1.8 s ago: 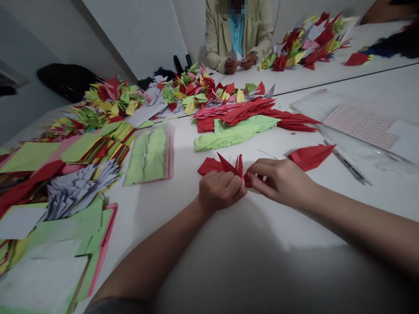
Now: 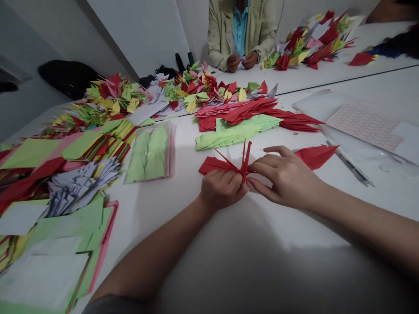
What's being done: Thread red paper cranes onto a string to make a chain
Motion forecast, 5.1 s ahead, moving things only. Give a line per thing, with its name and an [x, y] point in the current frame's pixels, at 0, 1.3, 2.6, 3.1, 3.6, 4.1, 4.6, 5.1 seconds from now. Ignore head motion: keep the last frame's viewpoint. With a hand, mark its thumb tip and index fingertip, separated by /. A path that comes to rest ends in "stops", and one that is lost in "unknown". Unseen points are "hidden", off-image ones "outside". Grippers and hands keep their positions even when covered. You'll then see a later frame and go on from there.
red paper crane with thread loop: [243, 171] [235, 162] [234, 168] [237, 169] [232, 164] [237, 161] stops
left hand: [242, 179]/[236, 186] [240, 173]/[232, 179] [239, 173]/[234, 173] [237, 174]/[235, 174] [236, 171]/[232, 174] [243, 174]/[237, 177] [242, 174]/[235, 181] [241, 173]/[234, 179]
right hand: [253, 179]/[253, 177] [256, 173]/[250, 171] [249, 165]/[250, 171] [250, 165]/[248, 170] [252, 165]/[251, 166] [251, 170]/[251, 173] [246, 175]/[253, 179] [248, 172]/[253, 176]

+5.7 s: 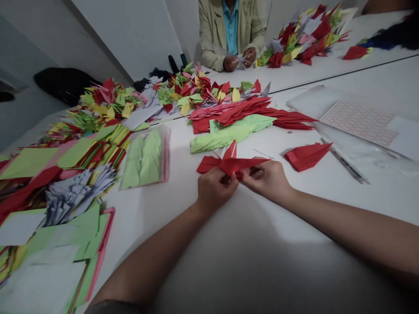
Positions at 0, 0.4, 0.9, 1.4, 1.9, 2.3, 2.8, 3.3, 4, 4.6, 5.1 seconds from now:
left hand: [233, 175]/[228, 183] [231, 174]/[224, 184] [234, 172]/[225, 183] [235, 176]/[230, 184] [232, 174]/[227, 184] [229, 172]/[223, 183] [238, 180]/[232, 187] [234, 177]/[237, 187] [232, 176]/[233, 189] [231, 175]/[231, 188] [230, 172]/[228, 183]
right hand: [242, 173]/[247, 177] [245, 169]/[247, 171] [242, 173]/[244, 171] [241, 176]/[240, 173] [242, 173]/[245, 172] [248, 170]/[248, 171] [241, 175]/[240, 175] [244, 170]/[245, 177] [251, 159]/[252, 161] [258, 153]/[254, 160] [267, 184]/[242, 181]

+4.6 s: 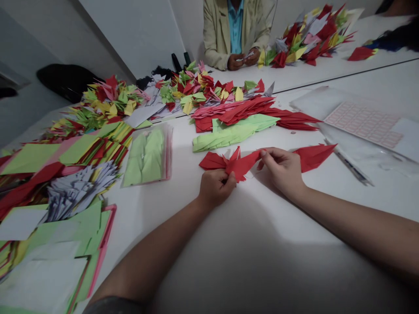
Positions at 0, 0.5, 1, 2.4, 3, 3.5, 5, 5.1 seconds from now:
left hand: [233, 174]/[233, 187] [233, 171]/[230, 182] [237, 177]/[243, 176] [230, 166]/[228, 164] [241, 175]/[241, 173] [237, 169]/[237, 167] [237, 174]/[238, 172] [237, 174]/[238, 171]
right hand: [261, 153]/[257, 160] [271, 183]/[245, 180] [245, 170]/[252, 153] [251, 162]/[251, 165] [248, 175]/[241, 173] [248, 167]/[245, 166] stops

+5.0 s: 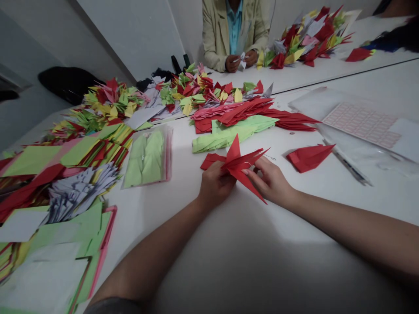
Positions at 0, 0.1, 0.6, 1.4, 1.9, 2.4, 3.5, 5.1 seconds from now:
red paper crane with thread loop: [239, 165] [238, 165] [234, 160] [236, 160] [239, 160] [235, 160] [232, 157] [225, 159]
left hand: [237, 175]/[237, 173] [237, 175]/[237, 172] [235, 172]/[233, 175] [236, 171]/[236, 171] [239, 171]/[236, 174] [227, 162]/[221, 175] [221, 159]/[218, 172] [213, 157]/[216, 163]
right hand: [246, 171]/[243, 169] [246, 170]/[244, 169] [256, 158]/[255, 161] [246, 169]/[247, 170] [252, 160]/[257, 166] [253, 155]/[254, 162] [262, 149]/[254, 144] [252, 157]/[251, 158]

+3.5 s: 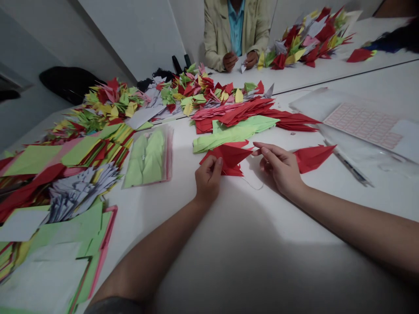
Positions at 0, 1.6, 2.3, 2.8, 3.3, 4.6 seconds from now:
red paper crane with thread loop: [232, 157] [226, 159] [227, 167] [227, 168] [227, 168] [233, 170]
left hand: [222, 159]/[219, 173] [214, 157]/[217, 163] [216, 158]/[219, 164] [214, 157]/[218, 164] [214, 157]/[217, 163] [223, 161]/[225, 166]
right hand: [263, 150]/[255, 144] [253, 158]/[252, 158] [247, 164]/[248, 166] [247, 165]/[250, 169] [248, 166]/[248, 168] [246, 165]/[247, 168]

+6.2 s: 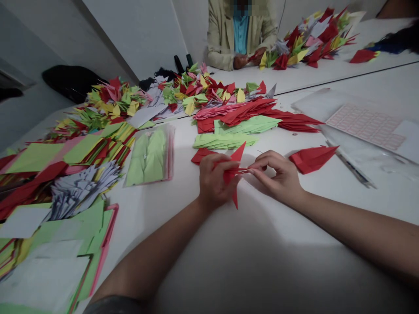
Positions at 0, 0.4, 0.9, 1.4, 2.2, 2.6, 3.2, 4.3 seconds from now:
left hand: [238, 174]/[238, 165] [240, 175]/[241, 173] [236, 172]/[237, 171] [243, 177]/[242, 173] [241, 176]/[242, 175] [241, 175]/[242, 174] [237, 169]/[236, 169] [241, 177]/[242, 176]

